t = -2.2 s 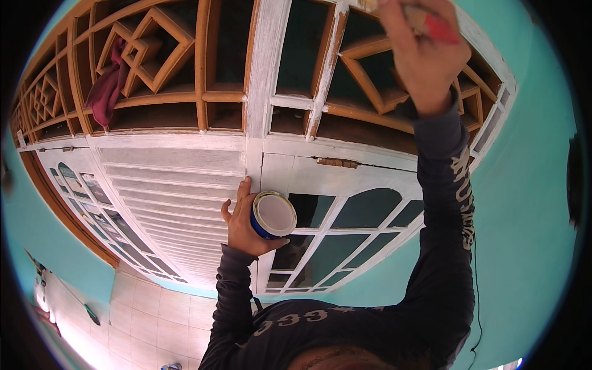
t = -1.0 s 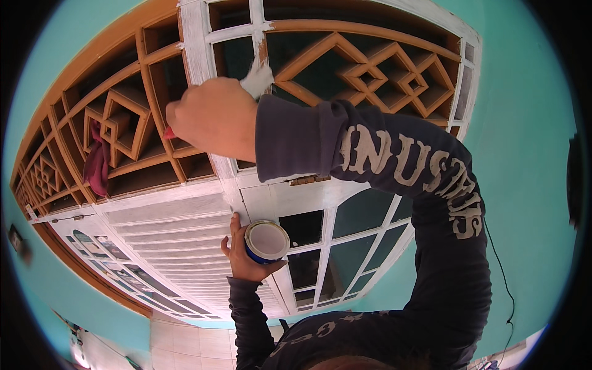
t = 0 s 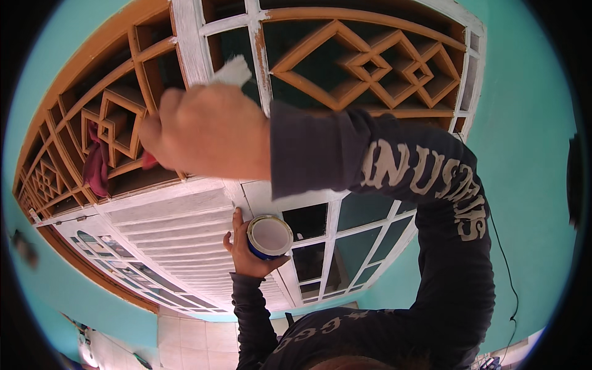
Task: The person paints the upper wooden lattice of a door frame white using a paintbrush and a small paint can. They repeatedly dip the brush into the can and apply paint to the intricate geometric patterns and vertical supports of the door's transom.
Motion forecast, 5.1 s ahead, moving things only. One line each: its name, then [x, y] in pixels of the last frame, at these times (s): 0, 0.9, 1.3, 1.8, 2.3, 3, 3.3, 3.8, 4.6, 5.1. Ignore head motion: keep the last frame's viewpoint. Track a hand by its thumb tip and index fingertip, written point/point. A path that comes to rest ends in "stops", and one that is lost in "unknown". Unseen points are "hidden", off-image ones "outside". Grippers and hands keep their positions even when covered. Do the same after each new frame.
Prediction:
red-tipped wooden paintbrush: [220, 83] [255, 112] [264, 129] [258, 161] [256, 133] [240, 139] [258, 143] [278, 208] [272, 180] [259, 187]
right hand: [177, 140]/[181, 126] [200, 154]/[205, 146] [210, 169]/[217, 160] [226, 204]/[233, 186] [210, 183]/[226, 162] [214, 179]/[221, 161] [217, 185]/[227, 166] [276, 207]/[264, 195] [271, 189]/[257, 178] [255, 198]/[249, 190]

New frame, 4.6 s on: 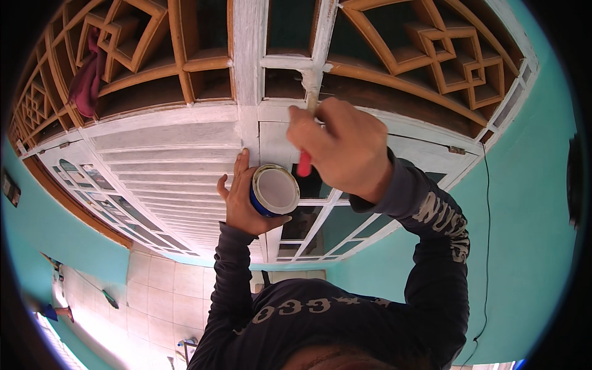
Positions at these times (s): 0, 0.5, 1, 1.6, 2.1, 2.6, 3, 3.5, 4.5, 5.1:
small blue paint can: [275, 191] [273, 198] [273, 199] [271, 199] [270, 200] [280, 244] [309, 221] [322, 228] [356, 222] [392, 225]
red-tipped wooden paintbrush: [308, 125] [290, 129] [282, 90] [260, 84] [267, 162] [355, 233] [367, 220] [387, 229] [411, 230] [446, 238]
left hand: [284, 218]/[262, 168] [283, 219]/[260, 169] [286, 216]/[264, 171] [284, 218]/[257, 167] [283, 220]/[257, 169] [296, 264]/[270, 228] [320, 247]/[299, 202] [329, 253]/[318, 207] [355, 250]/[358, 198] [388, 251]/[394, 196]
right hand: [301, 135]/[292, 117] [281, 142]/[278, 129] [222, 129]/[242, 115] [196, 120]/[208, 102] [259, 145]/[273, 129] [368, 235]/[367, 232] [384, 221]/[383, 213] [406, 229]/[402, 223] [429, 231]/[426, 223] [464, 249]/[469, 234]

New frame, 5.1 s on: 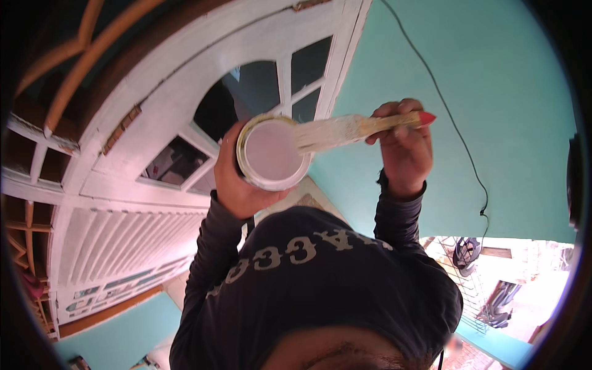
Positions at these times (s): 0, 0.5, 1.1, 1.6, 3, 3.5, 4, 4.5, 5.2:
small blue paint can: [273, 153] [275, 163] [291, 191] [236, 196] [213, 199] [210, 203] [210, 201] [214, 199] [218, 200]
red-tipped wooden paintbrush: [363, 128] [344, 140] [248, 143] [182, 159] [161, 177] [161, 181] [160, 181] [165, 175] [167, 178]
left hand: [292, 182]/[251, 120] [298, 194]/[255, 131] [299, 206]/[302, 146] [214, 168]/[211, 135] [204, 193]/[194, 157] [206, 200]/[194, 162] [211, 204]/[196, 163] [219, 208]/[202, 164] [226, 214]/[206, 166]
right hand: [400, 132]/[398, 105] [368, 140]/[374, 115] [284, 126]/[279, 132] [362, 12]/[370, 1] [335, 9]/outside [344, 10]/outside [356, 11]/outside [362, 10]/outside [345, 5]/outside

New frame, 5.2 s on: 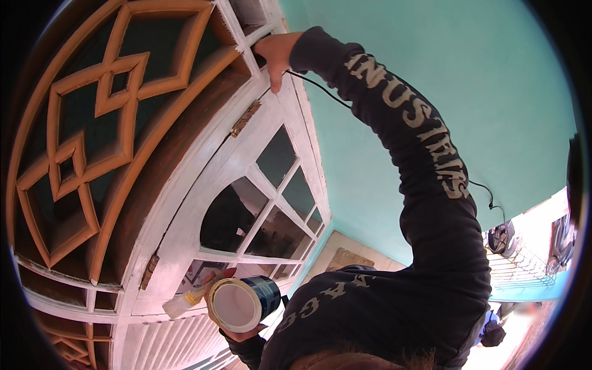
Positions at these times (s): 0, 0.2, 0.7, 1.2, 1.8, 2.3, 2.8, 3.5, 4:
small blue paint can: [242, 302] [245, 304] [247, 303] [246, 311] [243, 313] [241, 319] [243, 318] [244, 320] [249, 313]
red-tipped wooden paintbrush: [197, 295] [198, 297] [200, 295] [200, 304] [199, 305] [197, 313] [198, 313] [199, 315] [203, 304]
left hand: [252, 311]/[225, 278] [254, 314]/[226, 280] [261, 319]/[229, 283] [266, 324]/[231, 286] [267, 328]/[223, 288] [265, 331]/[223, 295] [265, 333]/[221, 295] [272, 333]/[225, 296] [276, 333]/[231, 291]
right hand: [279, 91]/[265, 60] [281, 87]/[256, 54] [280, 94]/[264, 56] [288, 87]/[263, 52] [289, 96]/[265, 65] [298, 89]/[265, 61] [298, 88]/[268, 64] [288, 80]/[264, 55] [289, 81]/[271, 59]

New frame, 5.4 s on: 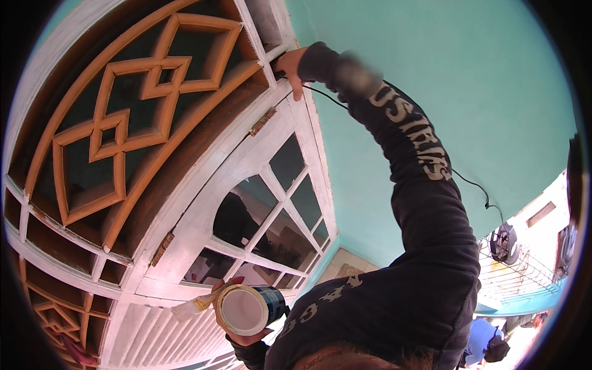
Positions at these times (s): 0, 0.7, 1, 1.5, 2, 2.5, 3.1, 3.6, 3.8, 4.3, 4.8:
small blue paint can: [250, 308] [247, 306] [249, 306] [265, 295] [273, 307] [264, 309] [240, 297] [227, 309] [224, 314] stops
red-tipped wooden paintbrush: [206, 301] [204, 299] [208, 296] [225, 274] [238, 286] [238, 241] [272, 226] [232, 304] [220, 313] [216, 311] [206, 310]
left hand: [276, 327]/[222, 281] [272, 325]/[232, 286] [277, 322]/[234, 283] [293, 318]/[259, 269] [295, 334]/[264, 282] [290, 331]/[245, 286] [270, 307]/[218, 287] [254, 308]/[197, 309] [247, 309]/[194, 316] [243, 306]/[189, 317] [239, 308]/[190, 318]
right hand: [302, 99]/[284, 70] [295, 95]/[283, 68] [307, 103]/[326, 106] [307, 259]/[307, 255] [277, 277]/[269, 277] [275, 237]/[264, 236] [294, 205]/[289, 196] [244, 304]/[230, 283] [228, 314]/[216, 310] [221, 314]/[210, 309] [214, 307]/[204, 310]

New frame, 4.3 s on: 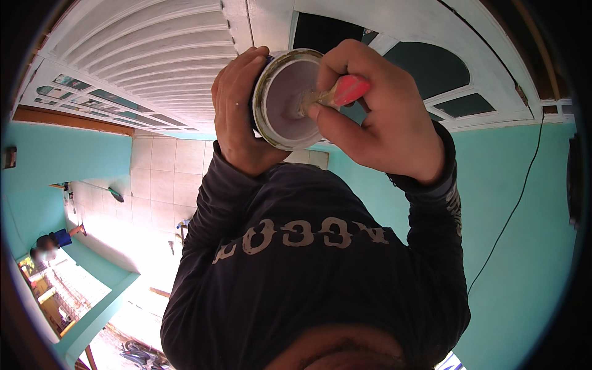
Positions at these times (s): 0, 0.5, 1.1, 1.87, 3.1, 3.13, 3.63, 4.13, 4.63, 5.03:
small blue paint can: [294, 99] [281, 96] [274, 96] [269, 96] [267, 99] [267, 100] [267, 98] [270, 104] [271, 104] [272, 100]
red-tipped wooden paintbrush: [324, 98] [319, 78] [300, 68] [289, 91] [278, 89] [283, 89] [304, 65] [298, 87] [293, 93] [345, 85]
left hand: [313, 122]/[256, 52] [300, 115]/[244, 56] [293, 107]/[243, 58] [293, 112]/[233, 58] [288, 114]/[233, 63] [288, 113]/[233, 63] [285, 110]/[235, 67] [289, 113]/[238, 69] [291, 118]/[239, 71] [293, 119]/[240, 68]
right hand: [317, 107]/[329, 86] [333, 91]/[327, 77] [314, 82]/[296, 63] [282, 107]/[286, 82] [278, 100]/[278, 74] [280, 102]/[278, 75] [301, 73]/[310, 52] [299, 100]/[300, 81] [309, 101]/[296, 88] [370, 87]/[366, 80]

